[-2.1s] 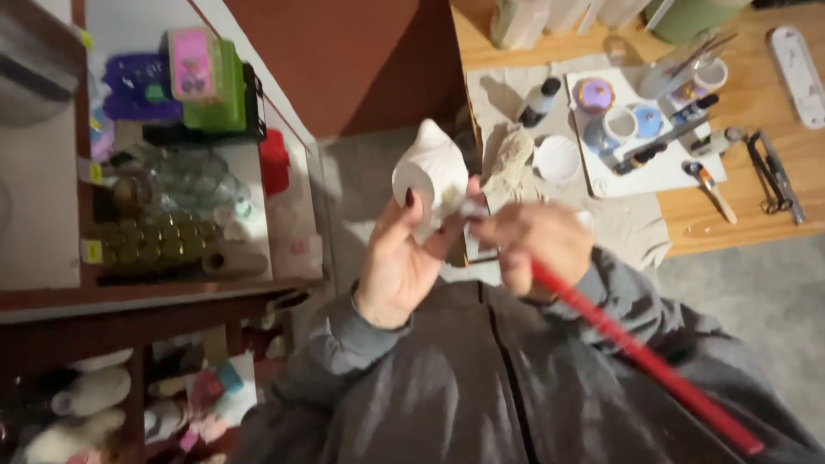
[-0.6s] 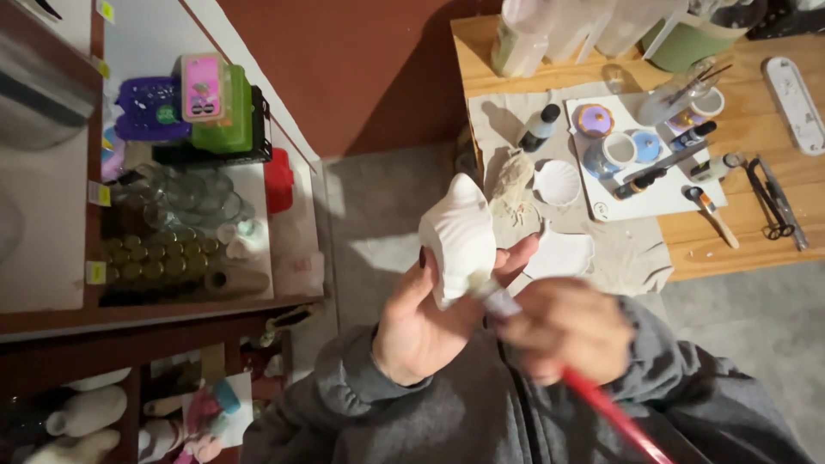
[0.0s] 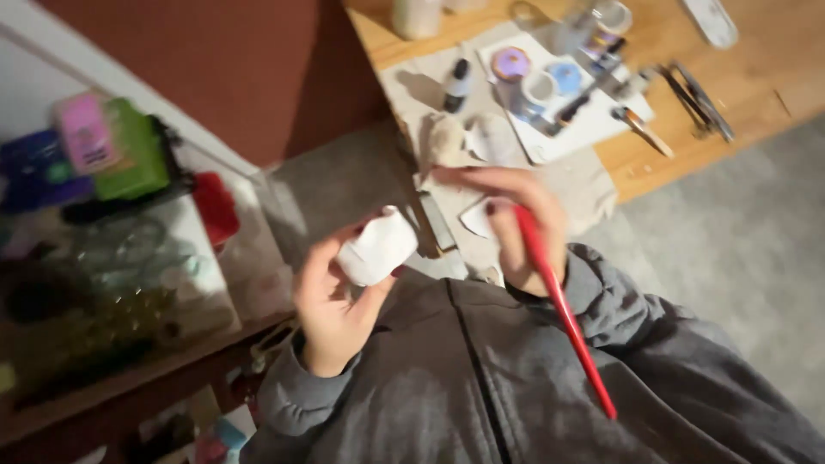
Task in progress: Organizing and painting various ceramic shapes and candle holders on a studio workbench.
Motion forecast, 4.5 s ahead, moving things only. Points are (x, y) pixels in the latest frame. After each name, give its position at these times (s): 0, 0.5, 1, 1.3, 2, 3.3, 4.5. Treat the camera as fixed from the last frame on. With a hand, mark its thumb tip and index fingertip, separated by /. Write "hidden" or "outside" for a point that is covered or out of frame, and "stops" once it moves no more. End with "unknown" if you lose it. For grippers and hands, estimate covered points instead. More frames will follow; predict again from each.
white ceramic conch shell: (378, 247) (495, 280) (517, 301) (543, 270) (645, 206) (676, 214) (573, 217)
long red paintbrush: (552, 290) (576, 323) (598, 360) (661, 332) (787, 232) (764, 243) (653, 134)
left hand: (398, 268)/(367, 220) (508, 297)/(507, 208) (532, 307)/(555, 253) (576, 279)/(587, 235) (695, 198)/(679, 171) (749, 217)/(778, 182) (611, 212)/(613, 174)
right hand: (512, 221)/(495, 179) (514, 297)/(535, 235) (546, 315)/(564, 268) (636, 271)/(628, 246) (745, 189)/(744, 150) (768, 196)/(704, 169) (683, 159)/(692, 161)

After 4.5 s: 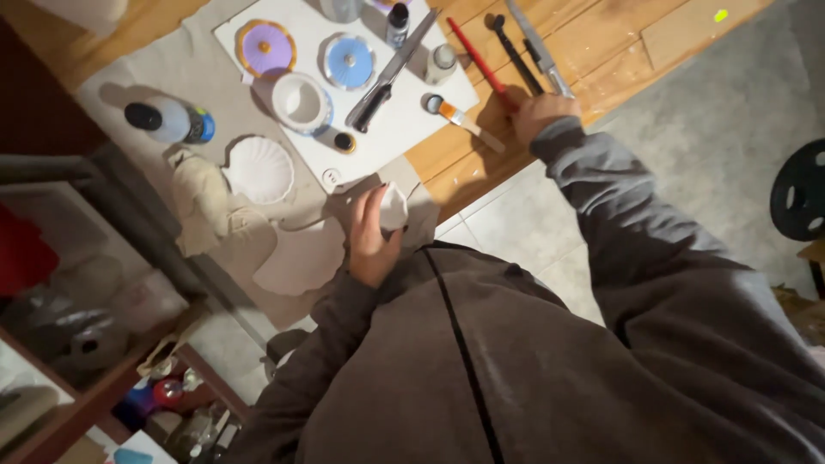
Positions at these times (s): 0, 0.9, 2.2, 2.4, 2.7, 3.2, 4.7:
white ceramic conch shell: (392, 209) (368, 186) stops
long red paintbrush: (487, 73) (466, 80) stops
small gold paint bottle: (344, 143) (344, 143) (344, 143) (344, 143) (344, 143) (344, 143) (296, 179)
black bottle cap: (343, 140) (343, 140) (343, 140) (343, 140) (343, 140) (343, 140) (292, 165)
left hand: (397, 227)/(385, 186) outside outside outside (314, 343)/(319, 341) (356, 213)/(359, 203) (302, 166)/(283, 168)
right hand: (513, 112)/(528, 109) (217, 415)/(186, 395) unknown

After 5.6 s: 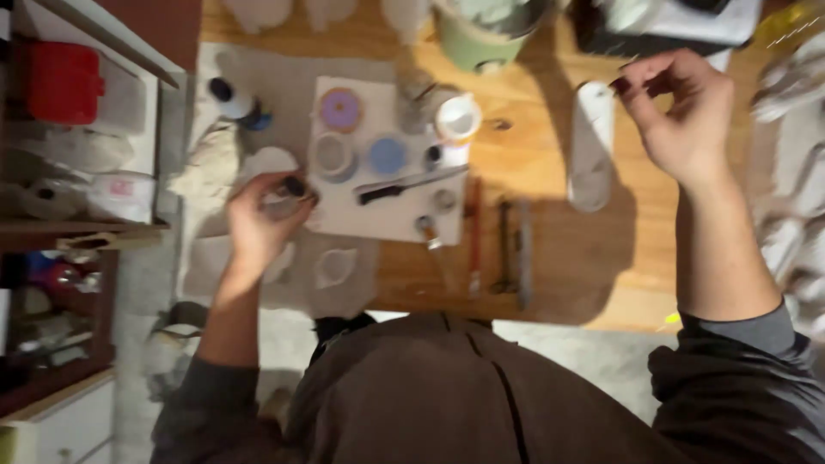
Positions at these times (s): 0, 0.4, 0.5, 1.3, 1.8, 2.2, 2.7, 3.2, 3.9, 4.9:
small gold paint bottle: (282, 196) (325, 200) (328, 198) (333, 189) (336, 194) (326, 189) (246, 254) (262, 248) (285, 244) (312, 231)
black bottle cap: (295, 187) (336, 193) (332, 194) (283, 199) (310, 202) (323, 201) (316, 270) (260, 275) (270, 261) (322, 235)
left hand: (307, 204)/(289, 180) (325, 209)/(318, 180) (322, 207)/(314, 179) (316, 233)/(317, 216) (316, 225)/(322, 207) (301, 233)/(308, 212) (228, 280)/(206, 263) (236, 272)/(221, 250) (250, 266)/(247, 245) (289, 256)/(285, 228)
right hand: (630, 87)/(633, 84) (315, 170)/(347, 199) (317, 155)/(348, 195) (210, 230)/(200, 175) (243, 234)/(253, 212) (264, 231)/(260, 208) (272, 297)/(270, 259) (205, 301)/(204, 280) (217, 296)/(231, 264) (270, 255)/(295, 235)

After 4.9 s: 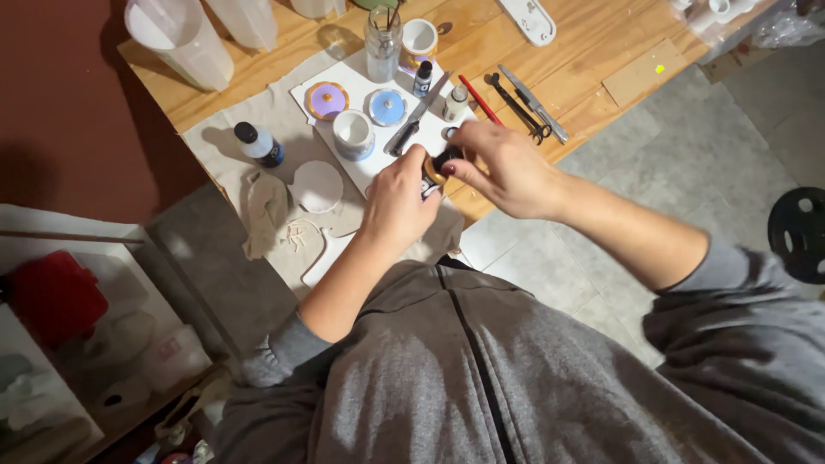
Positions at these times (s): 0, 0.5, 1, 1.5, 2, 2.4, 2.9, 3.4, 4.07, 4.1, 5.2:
small gold paint bottle: (432, 174) (622, 85) (584, 106) (632, 91) (564, 154) (423, 167) (423, 196) (425, 225) (424, 224) (423, 222) (353, 243)
black bottle cap: (449, 159) hidden hidden hidden hidden (438, 132) (444, 160) (450, 195) (448, 189) (448, 184) (389, 174)
left hand: (440, 195)/(425, 168) (394, 226)/(415, 188) (342, 252)/(348, 220) (351, 244)/(359, 215) (367, 249)/(380, 225) (434, 198)/(426, 173) (432, 205)/(406, 200) (451, 239)/(444, 232) (445, 233)/(435, 224) (444, 233)/(434, 226) (381, 237)/(363, 246)
right hand: (449, 173)/(451, 146) (685, 75)/(627, 78) (721, 47)/(725, 1) (710, 77)/(735, 28) (506, 196)/(615, 114) (447, 220)/(454, 103) (421, 160)/(447, 167) (442, 209)/(449, 177) (444, 201)/(436, 188) (447, 203)/(432, 186) (394, 185)/(388, 168)

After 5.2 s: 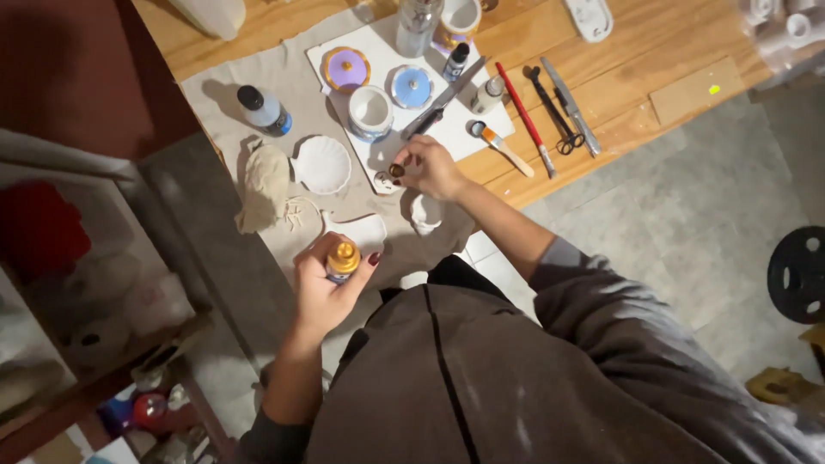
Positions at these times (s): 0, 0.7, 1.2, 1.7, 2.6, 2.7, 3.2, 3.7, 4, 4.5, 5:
small gold paint bottle: (342, 262) (424, 183) (451, 153) (436, 128) stops
black bottle cap: (397, 170) (393, 153) stops
thin dark red paintbrush: hidden hidden hidden hidden outside outside (434, 2) outside outside outside outside
left hand: (374, 253)/(353, 259) (426, 221)/(412, 191) (427, 196)/(411, 162) (393, 157)/(387, 137) (367, 197)/(361, 180) (367, 197)/(362, 180) (357, 199)/(350, 183) (352, 197)/(347, 182) (355, 196)/(349, 179) (359, 200)/(354, 183) (375, 199)/(367, 182)
right hand: (400, 182)/(397, 162) (433, 212)/(432, 203) (431, 171)/(442, 154) (476, 38)/(473, 19) outside outside outside outside outside outside (446, 51)/(457, 49)

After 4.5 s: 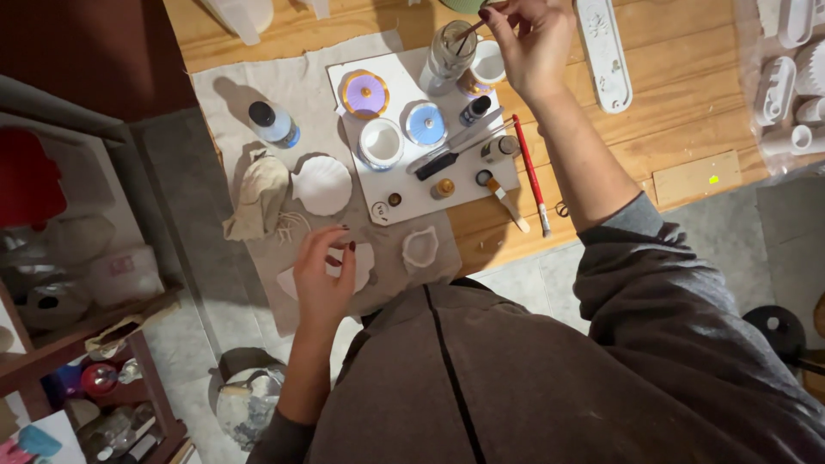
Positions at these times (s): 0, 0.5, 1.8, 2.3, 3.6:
small gold paint bottle: (442, 188) (442, 188) (425, 197) (425, 195) (453, 212)
black bottle cap: (394, 200) (394, 200) hidden (432, 185) (447, 203)
thin dark red paintbrush: (472, 30) (459, 45) (459, 45) (459, 45) hidden
left hand: (348, 248)/(345, 231) (365, 240)/(360, 223) (442, 199)/(433, 185) (442, 201)/(433, 189) (443, 235)/(433, 207)
right hand: (487, 7)/(494, 15) (463, 105)/(475, 106) (453, 203)/(441, 191) (434, 200)/(426, 163) (610, 303)/(609, 322)

